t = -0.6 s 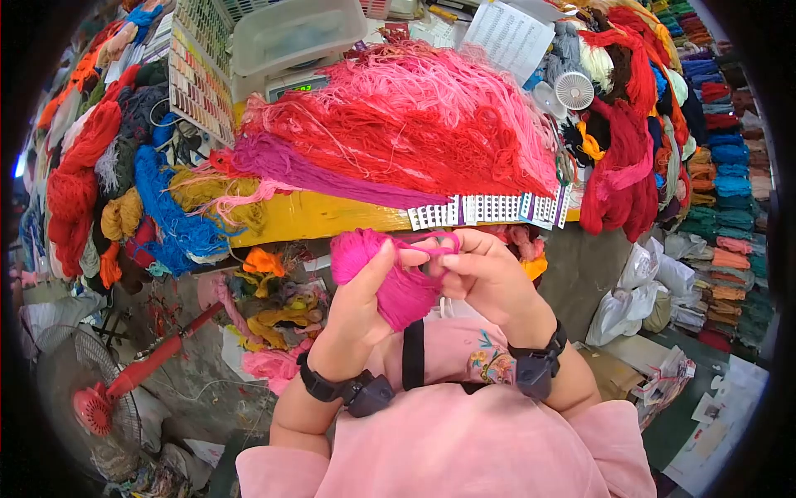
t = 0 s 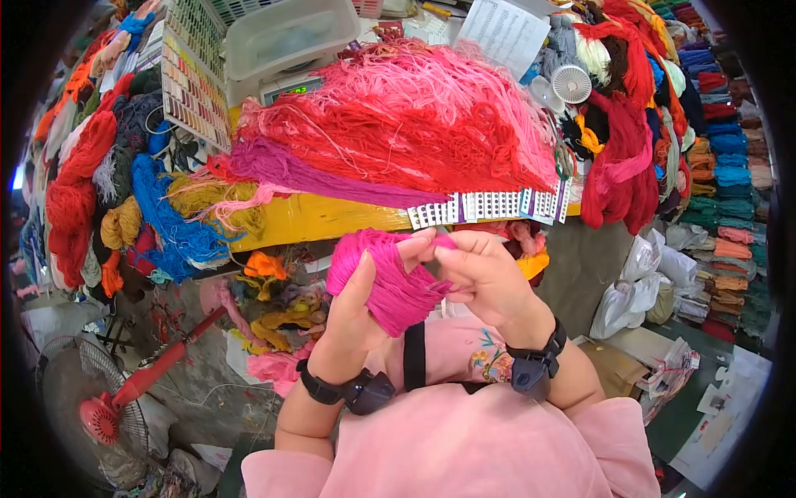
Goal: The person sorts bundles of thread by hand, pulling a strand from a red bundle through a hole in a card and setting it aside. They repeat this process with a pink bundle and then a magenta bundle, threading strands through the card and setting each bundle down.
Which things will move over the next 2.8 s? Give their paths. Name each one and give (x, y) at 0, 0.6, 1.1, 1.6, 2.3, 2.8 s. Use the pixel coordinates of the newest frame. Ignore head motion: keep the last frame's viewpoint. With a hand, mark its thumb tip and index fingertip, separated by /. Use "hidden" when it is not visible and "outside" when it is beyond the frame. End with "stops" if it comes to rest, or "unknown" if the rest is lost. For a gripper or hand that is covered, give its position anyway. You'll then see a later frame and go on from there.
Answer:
magenta thread bundle: (383, 279) (379, 276) (391, 260) (415, 209) (428, 202) (442, 203)
white card with holes: (419, 217) (419, 217) (419, 217) (419, 217) (419, 217) (447, 224)
left hand: (364, 252)/(420, 235) (368, 248)/(417, 229) (399, 245)/(418, 225) (358, 201)/(363, 206) (443, 194)/(444, 196) (460, 202)/(461, 206)
right hand: (439, 258)/(429, 265) (420, 265)/(413, 265) (440, 248)/(430, 243) (554, 205)/(554, 206) (499, 188)/(497, 187) (471, 211)/(475, 195)

